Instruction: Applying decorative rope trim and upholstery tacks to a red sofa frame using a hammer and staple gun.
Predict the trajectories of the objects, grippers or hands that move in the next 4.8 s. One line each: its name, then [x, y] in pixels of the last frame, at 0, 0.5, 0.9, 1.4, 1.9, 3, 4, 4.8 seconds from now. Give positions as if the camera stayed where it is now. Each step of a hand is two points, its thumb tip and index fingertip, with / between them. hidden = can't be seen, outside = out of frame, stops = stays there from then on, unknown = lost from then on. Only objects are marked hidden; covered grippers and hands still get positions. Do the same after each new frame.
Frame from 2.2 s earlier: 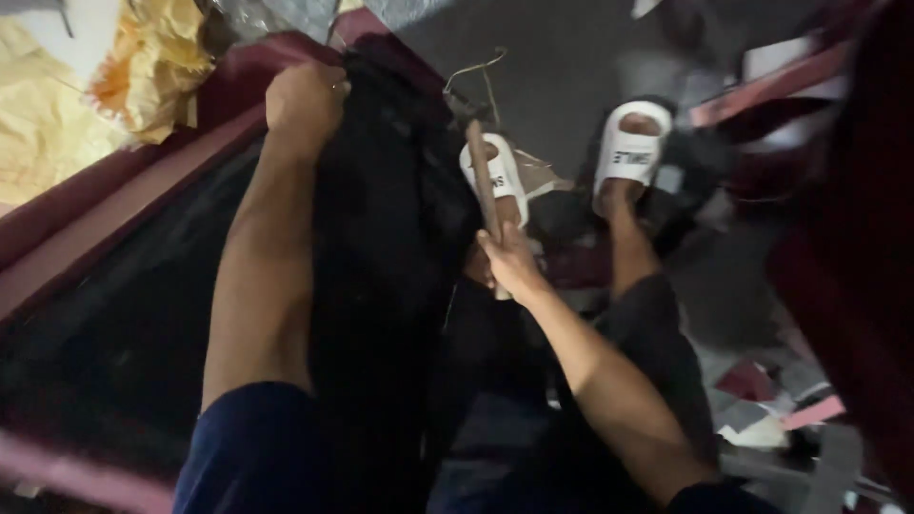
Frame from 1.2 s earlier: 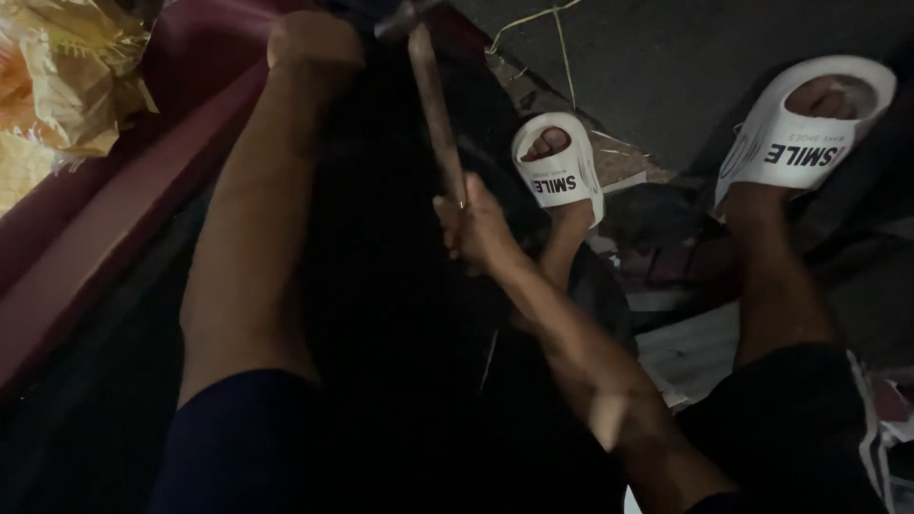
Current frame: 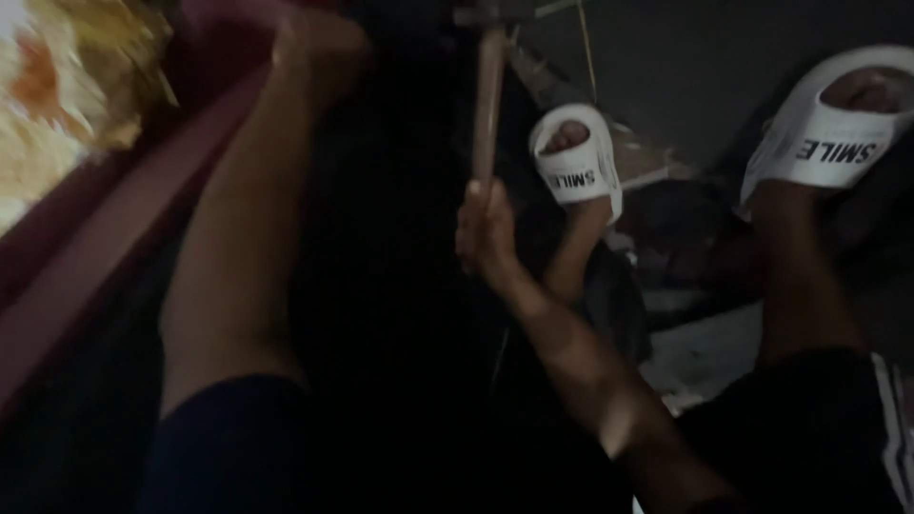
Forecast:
wooden-handled hammer: [487, 114] [455, 112] [490, 99] [428, 139] [572, 113] [466, 126] [424, 132] [405, 130]
left hand: [355, 59]/[344, 59] [352, 45]/[343, 48] [327, 43]/[310, 33] [314, 23]/[300, 22] [312, 26]/[302, 27] [315, 43]/[312, 48] [334, 50]/[314, 42] [323, 54]/[311, 58]
right hand: [476, 188]/[470, 200] [464, 178]/[448, 194] [476, 188]/[459, 204] [455, 193]/[445, 203] [504, 182]/[472, 208] [459, 197]/[443, 205] [428, 200]/[438, 194] [426, 211]/[443, 206]

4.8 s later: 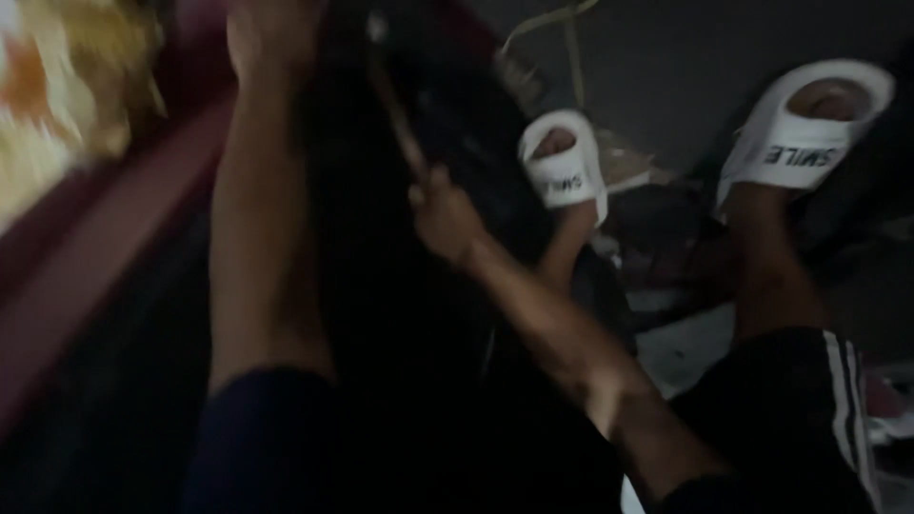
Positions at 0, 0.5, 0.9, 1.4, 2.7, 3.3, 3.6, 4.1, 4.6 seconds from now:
wooden-handled hammer: [400, 121] [463, 112] [571, 151] outside outside stops
left hand: [318, 42]/[306, 46] [364, 85]/[355, 79] [465, 119]/[458, 123] outside outside outside outside outside outside
right hand: [422, 203]/[439, 198] [455, 183]/[465, 187] [557, 256]/[563, 245] outside outside outside outside outside outside

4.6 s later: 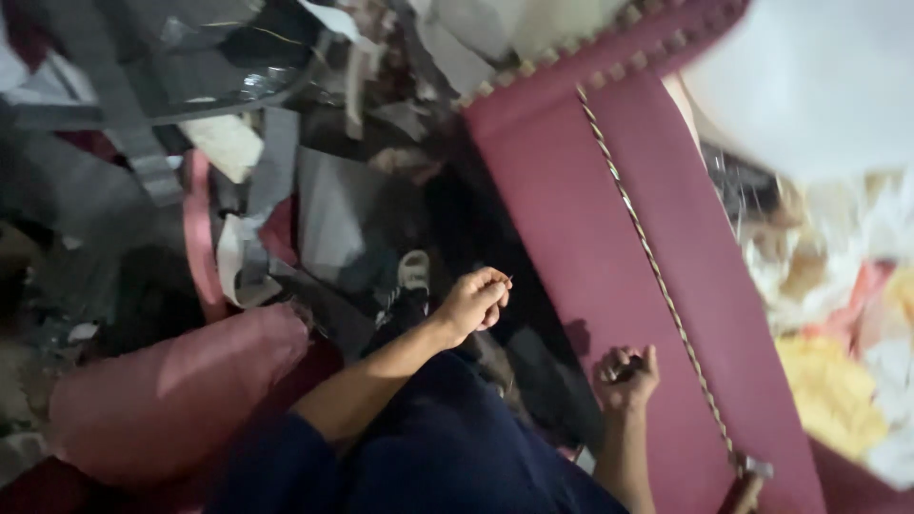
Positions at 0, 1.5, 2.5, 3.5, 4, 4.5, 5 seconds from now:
small black plastic sofa feet: [626, 370] outside [512, 47] hidden hidden hidden [506, 164]
bunch of dark nails: hidden outside outside [342, 38] [383, 37] [421, 36] [455, 35]
left hand: [501, 287]/[506, 290] outside outside [361, 28]/[365, 31] [393, 153]/[388, 154] [405, 182]/[399, 182] [466, 40]/[474, 44]
right hand: [654, 345]/[632, 357] outside outside [475, 58]/[471, 56] [536, 178]/[534, 183] unknown

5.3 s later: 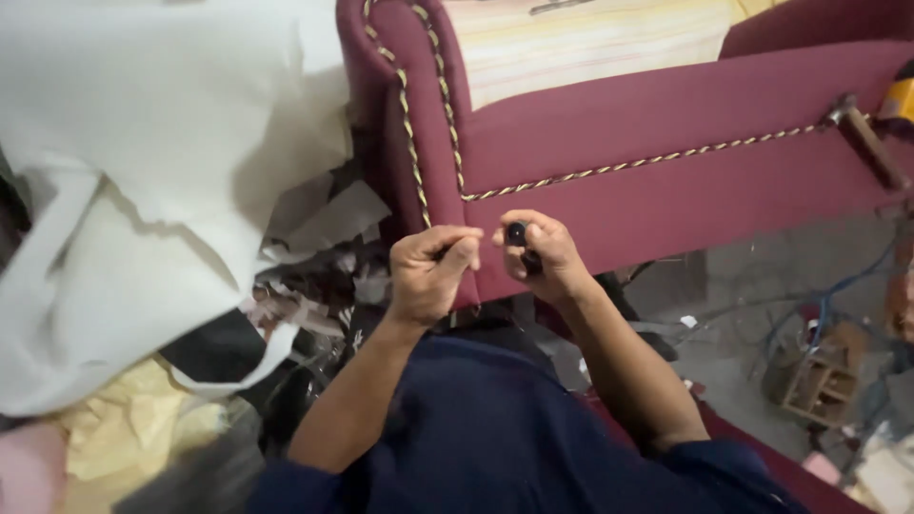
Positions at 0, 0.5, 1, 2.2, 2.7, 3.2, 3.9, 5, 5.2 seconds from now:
wooden-handled hammer: [865, 143] [865, 143] [865, 143] [865, 143] [843, 165] [691, 308] [490, 456] [423, 380] [433, 394]
small black plastic sofa feet: [521, 244] [508, 218] [500, 222] [478, 203] hidden hidden hidden hidden hidden
bunch of dark nails: [444, 253] [467, 172] hidden hidden hidden hidden hidden hidden hidden
left hand: [469, 246]/[479, 241] [477, 161]/[493, 166] [487, 166]/[492, 165] [476, 176]/[487, 183] unknown
right hand: [533, 230]/[508, 221] [534, 200]/[507, 191] [524, 202]/[503, 191] [793, 147]/[821, 144] [828, 168]/[858, 165] [659, 310]/[662, 313] [445, 439]/[454, 439] [391, 387]/[383, 371] [396, 391]/[390, 378]

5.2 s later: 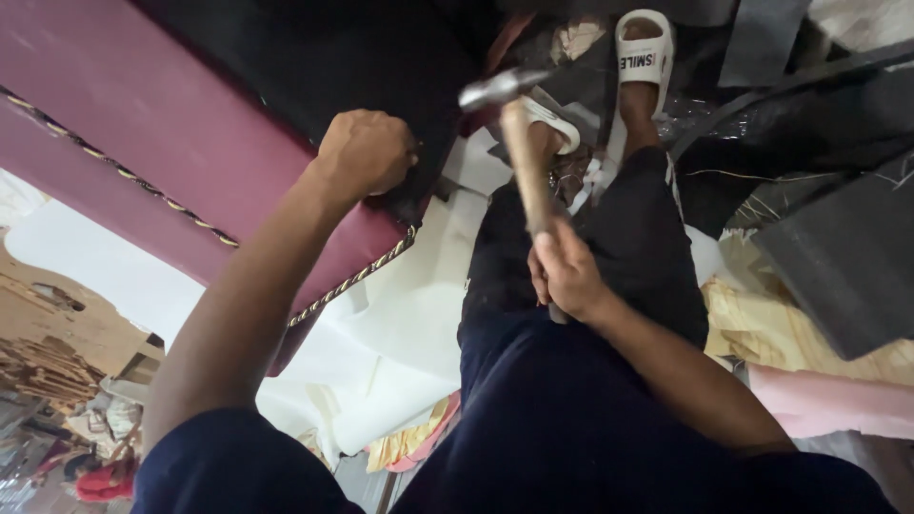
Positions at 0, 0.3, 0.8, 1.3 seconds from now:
wooden-handled hammer: [527, 171] [552, 154] [602, 112] [491, 205]
left hand: [412, 159]/[404, 154] [410, 160]/[398, 160] [394, 150]/[395, 143] [347, 67]/[346, 57]
right hand: [531, 239]/[522, 239] [543, 226]/[531, 229] [563, 208]/[557, 228] [545, 246]/[546, 252]

